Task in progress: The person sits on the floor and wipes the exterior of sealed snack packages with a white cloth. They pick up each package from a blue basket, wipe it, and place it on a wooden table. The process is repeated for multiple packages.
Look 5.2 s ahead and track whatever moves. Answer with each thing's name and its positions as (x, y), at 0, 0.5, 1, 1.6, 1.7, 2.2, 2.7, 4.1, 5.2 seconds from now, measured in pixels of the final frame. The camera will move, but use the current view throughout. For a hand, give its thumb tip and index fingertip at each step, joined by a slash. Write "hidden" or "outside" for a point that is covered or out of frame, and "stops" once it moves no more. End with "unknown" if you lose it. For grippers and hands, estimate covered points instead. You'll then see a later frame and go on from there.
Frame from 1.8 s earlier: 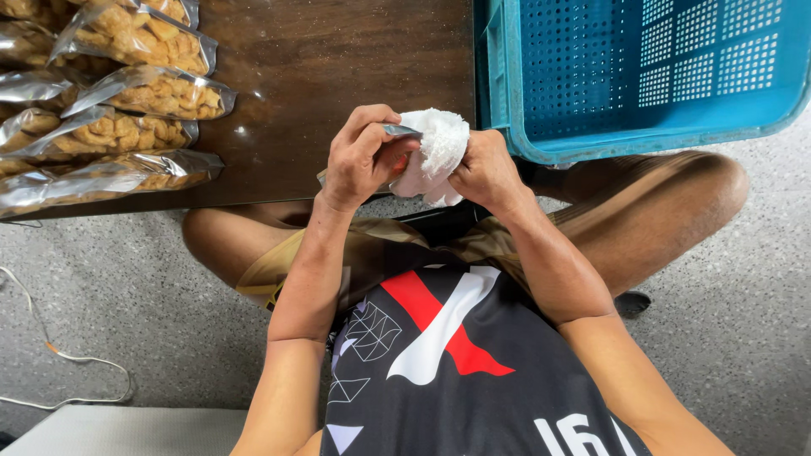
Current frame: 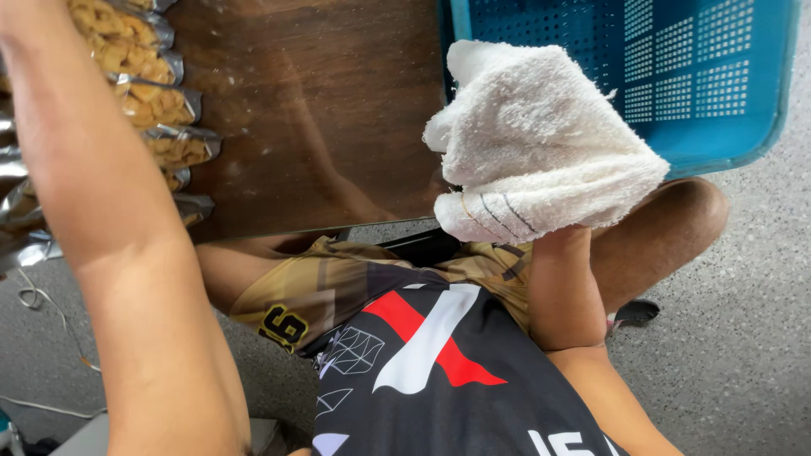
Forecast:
white cloth: (539, 142) (573, 124) (588, 110) (423, 142) (393, 147) (393, 156) (395, 198) (417, 170) (421, 174)
sealed snack pouch: hidden hidden outside (367, 166) (352, 159) (355, 169) (319, 193) (370, 171) (375, 182)
right hand: (522, 107)/(500, 82) (632, 99)/(616, 82) (590, 93)/(586, 73) (369, 165)/(381, 114) (359, 183)/(366, 137) (364, 193)/(368, 148) (382, 236)/(368, 202) (423, 175)/(413, 165) (418, 180)/(417, 166)

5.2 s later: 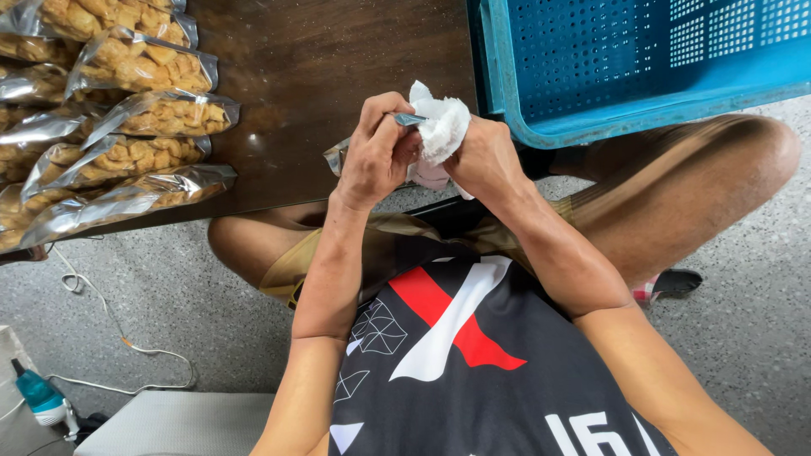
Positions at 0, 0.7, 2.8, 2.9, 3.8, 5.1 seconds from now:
white cloth: (438, 134) (428, 149) outside outside outside (504, 93)
sealed snack pouch: (387, 142) (378, 148) outside stops
sealed snack pouch: hidden hidden hidden outside outside (389, 131)
left hand: (417, 128)/(407, 123) (391, 137)/(389, 134) unknown
right hand: (435, 141)/(434, 126) (410, 152)/(409, 133) (633, 22)/outside (602, 35)/outside (540, 13)/outside (447, 179)/(441, 115)

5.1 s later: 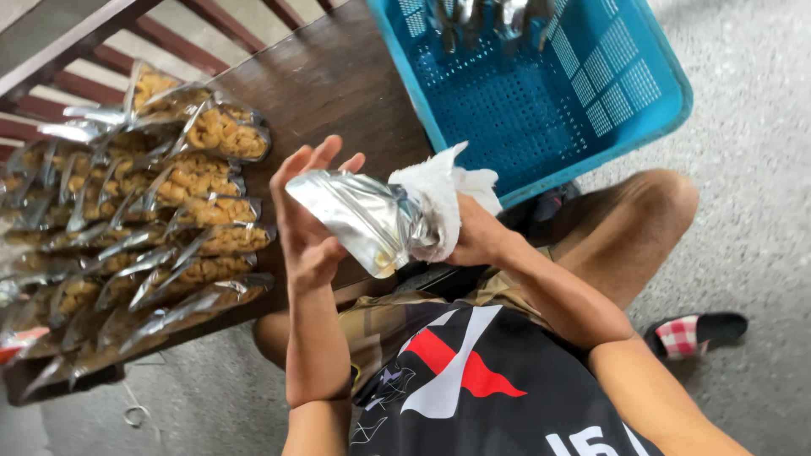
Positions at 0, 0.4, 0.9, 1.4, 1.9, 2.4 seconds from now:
white cloth: (446, 193) (355, 273) (306, 241) (381, 190) (428, 181) (420, 185)
sealed snack pouch: (361, 219) (273, 285) (277, 279) (325, 235) (367, 213) (382, 177)
left hand: (335, 242)/(322, 166) (263, 279)/(248, 260) (295, 277)/(255, 273) (342, 220)/(318, 204) (379, 188)/(361, 180) (376, 162)/(378, 166)
right hand: (417, 255)/(405, 210) (357, 261)/(332, 254) (316, 247)/(294, 239) (383, 195)/(369, 188) (422, 177)/(412, 174) (427, 181)/(417, 174)

